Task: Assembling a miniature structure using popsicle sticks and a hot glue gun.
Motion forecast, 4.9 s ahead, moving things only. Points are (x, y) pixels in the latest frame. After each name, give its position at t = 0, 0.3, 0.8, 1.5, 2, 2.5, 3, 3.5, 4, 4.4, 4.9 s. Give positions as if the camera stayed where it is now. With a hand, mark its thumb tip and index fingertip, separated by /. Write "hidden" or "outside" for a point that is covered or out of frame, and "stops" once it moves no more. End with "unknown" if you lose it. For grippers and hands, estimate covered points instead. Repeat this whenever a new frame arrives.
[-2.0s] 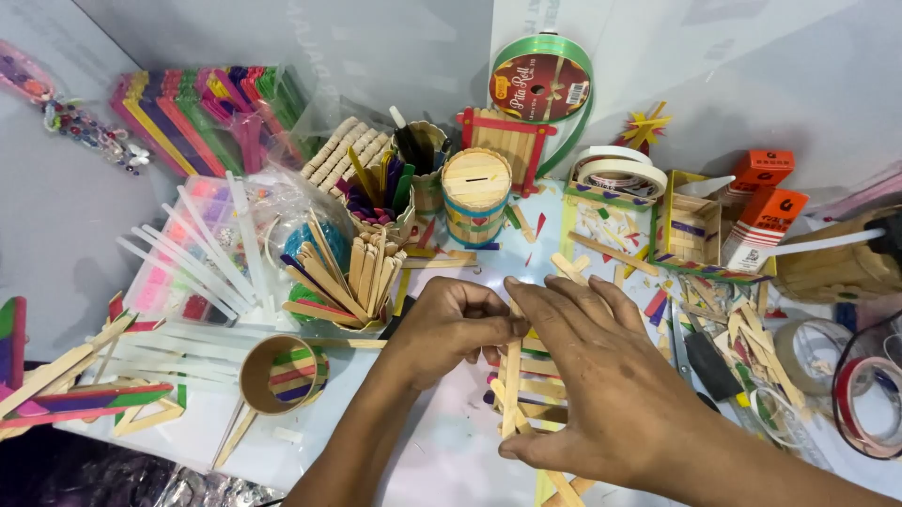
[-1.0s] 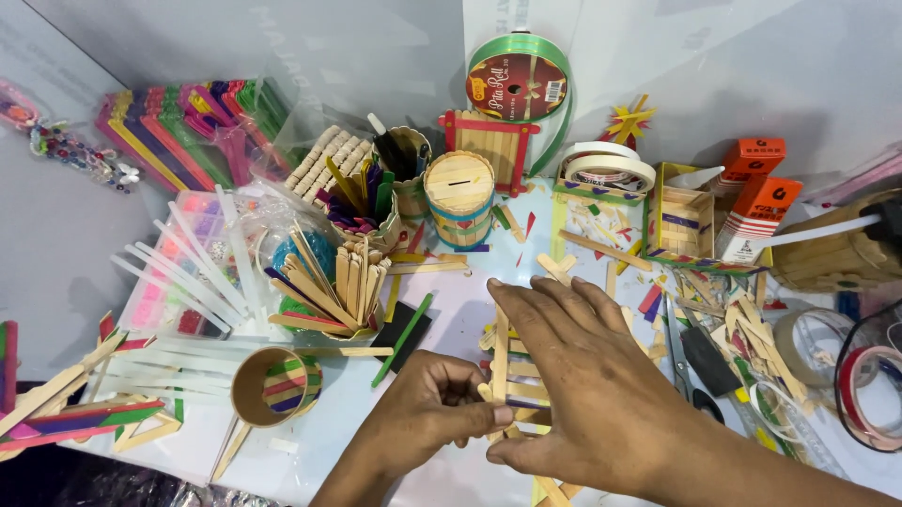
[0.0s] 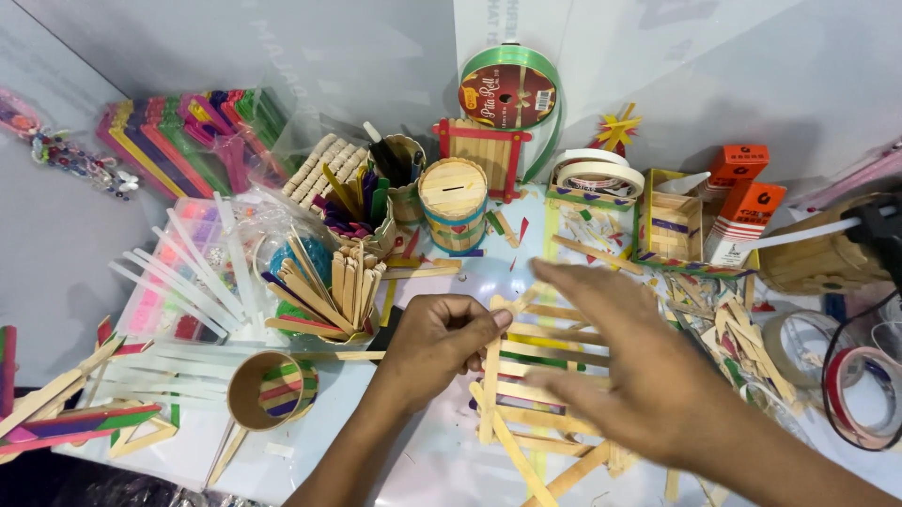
left hand: (508, 315)/(498, 344) (505, 314)/(490, 342) (511, 389)/(498, 401) (512, 394)/(490, 407) (491, 308)/(482, 334) (497, 309)/(489, 333) (494, 315)/(488, 338) (497, 316)/(489, 337) (480, 338)/(479, 358) (504, 400)/(493, 422) (507, 401)/(500, 421)
right hand: (533, 379)/(535, 267) (647, 314)/(645, 299) (627, 396)/(630, 400) (621, 396)/(634, 398) (626, 316)/(621, 324) (611, 319)/(622, 333) (616, 316)/(617, 327) (610, 318)/(624, 334) (628, 326)/(631, 354) (632, 398)/(637, 401) (625, 399)/(626, 392)

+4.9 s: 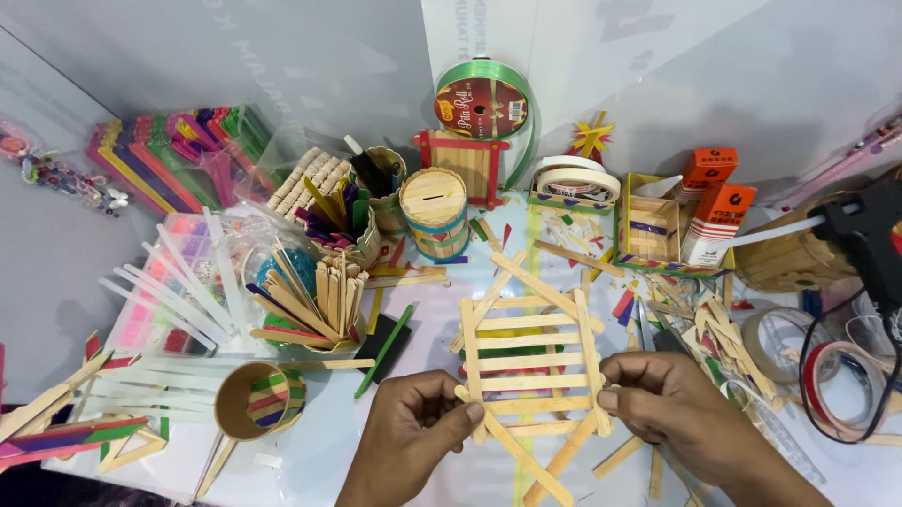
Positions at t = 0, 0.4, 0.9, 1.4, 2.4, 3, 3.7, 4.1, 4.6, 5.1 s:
left hand: (483, 400)/(478, 420) (464, 389)/(459, 412) (481, 398)/(472, 415) (472, 391)/(469, 412) (470, 337)/(465, 367) (459, 317)/(455, 296) (466, 332)/(463, 293) (448, 318)/(440, 291) (349, 260)/(335, 259) (280, 241)/(270, 229)
right hand: (603, 396)/(605, 389) (604, 396)/(602, 394) (600, 402)/(605, 393) (602, 397)/(612, 408) (609, 394)/(619, 419) (610, 387)/(619, 409) (618, 376)/(610, 390) (626, 370)/(607, 379) (622, 375)/(610, 385) (620, 374)/(607, 384)

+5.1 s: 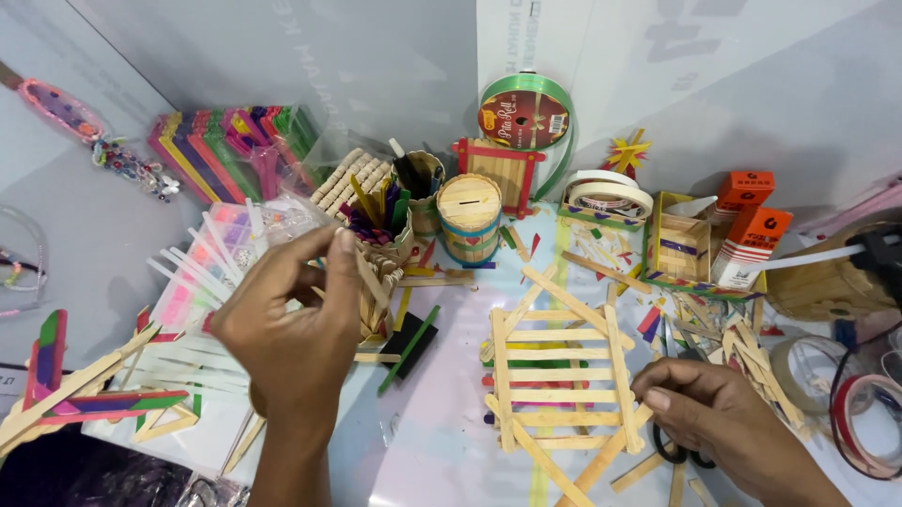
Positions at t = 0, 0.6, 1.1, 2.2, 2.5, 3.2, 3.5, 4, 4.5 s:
purple popsicle stick: hidden hidden hidden hidden (343, 209) (567, 323) (572, 327) (568, 328) (563, 334)
plain wooden popsicle stick: (369, 276) (338, 280) (346, 281) hidden hidden hidden hidden hidden hidden
left hand: (341, 234)/(333, 223) (328, 248)/(314, 237) (327, 243)/(315, 227) (348, 232)/(351, 221) (309, 202)/(316, 196) (487, 302)/(485, 313) (501, 321)/(501, 319) (505, 323)/(509, 312) (502, 328)/(494, 305)
right hand: (647, 391)/(633, 400) (654, 385)/(633, 393) (655, 384)/(633, 391) (655, 384)/(634, 393) (656, 380)/(633, 391) (657, 359)/(635, 348) (649, 343)/(647, 360) (635, 324)/(641, 343) (624, 328)/(640, 350)

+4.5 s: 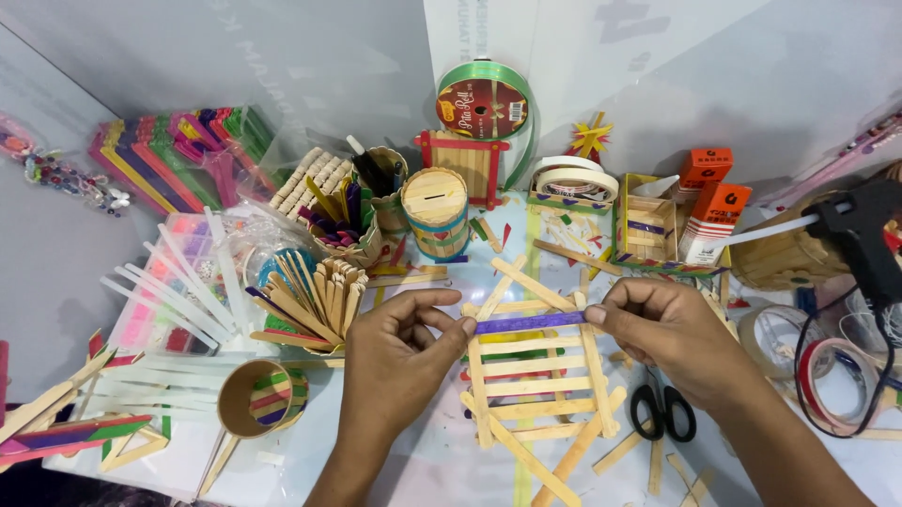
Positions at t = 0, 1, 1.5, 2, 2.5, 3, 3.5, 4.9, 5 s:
left hand: (470, 321)/(461, 298) (445, 325)/(442, 307) (458, 332)/(453, 318) (458, 331)/(454, 318) (460, 333)/(453, 318) (453, 328)/(449, 314) (444, 337)/(444, 314) (431, 351)/(461, 322) (444, 342)/(449, 315)
right hand: (592, 312)/(608, 332) (611, 307)/(599, 297) (600, 318)/(595, 307) (594, 319)/(588, 310) (594, 321)/(589, 312) (598, 316)/(591, 310) (607, 316)/(601, 302) (600, 330)/(585, 311) (602, 328)/(595, 304)

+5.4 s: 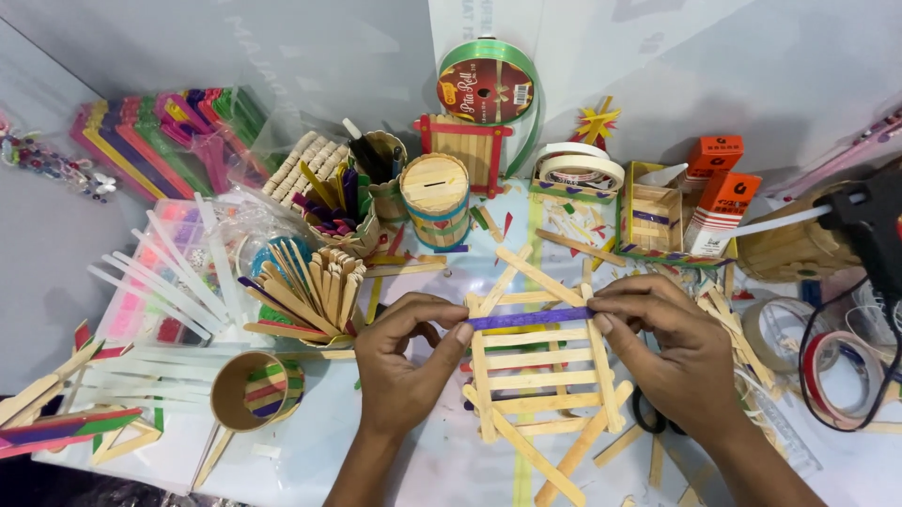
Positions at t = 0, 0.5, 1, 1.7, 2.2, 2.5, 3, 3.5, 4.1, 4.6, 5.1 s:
left hand: (469, 325)/(466, 312) (449, 318)/(456, 308) (465, 319)/(467, 308) (463, 326)/(463, 311) (463, 326)/(463, 314) (454, 323)/(452, 307) (462, 326)/(462, 314) (446, 326)/(452, 311) (434, 341)/(450, 321) (437, 342)/(454, 322) (430, 340)/(446, 317)
right hand: (600, 318)/(590, 304) (606, 311)/(600, 297) (605, 314)/(596, 300) (599, 317)/(592, 304) (595, 318)/(588, 304) (600, 318)/(599, 299) (596, 320)/(587, 305) (610, 314)/(602, 298) (605, 323)/(597, 305) (603, 323)/(595, 307) (626, 305)/(624, 291)

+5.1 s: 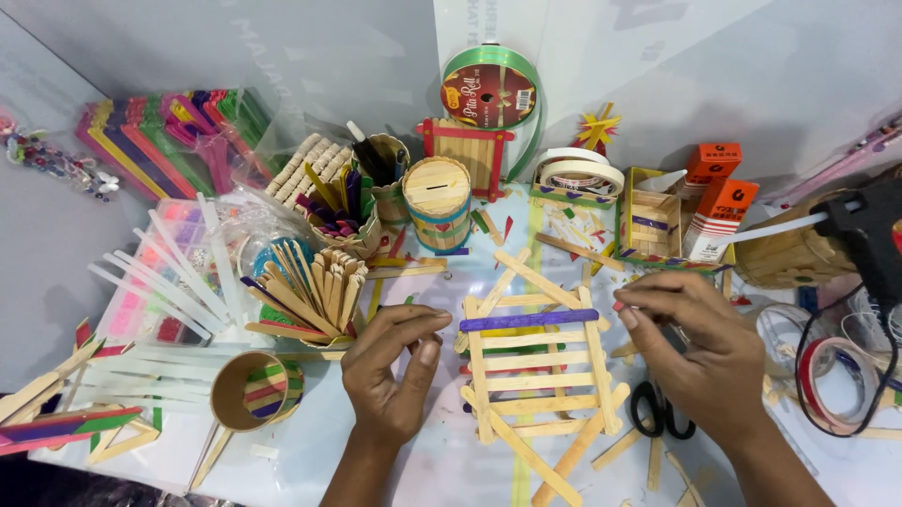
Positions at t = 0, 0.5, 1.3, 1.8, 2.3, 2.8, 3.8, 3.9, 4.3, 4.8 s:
purple popsicle stick: (528, 320) (528, 320) (531, 319) (525, 307) (525, 299) (529, 312) stops
left hand: (430, 341)/(446, 318) (455, 323)/(455, 308) (467, 332)/(468, 318) (464, 310)/(463, 303) (465, 307)/(466, 298) (469, 323)/(469, 309) (466, 331)/(468, 320) (466, 330)/(468, 321) (468, 329)/(467, 320) (466, 324)/(466, 312)
right hand: (624, 309)/(622, 295) (862, 254)/(895, 221) (606, 325)/(592, 318) (591, 312)/(578, 304) (589, 300)/(578, 291) (597, 311)/(583, 302) stops

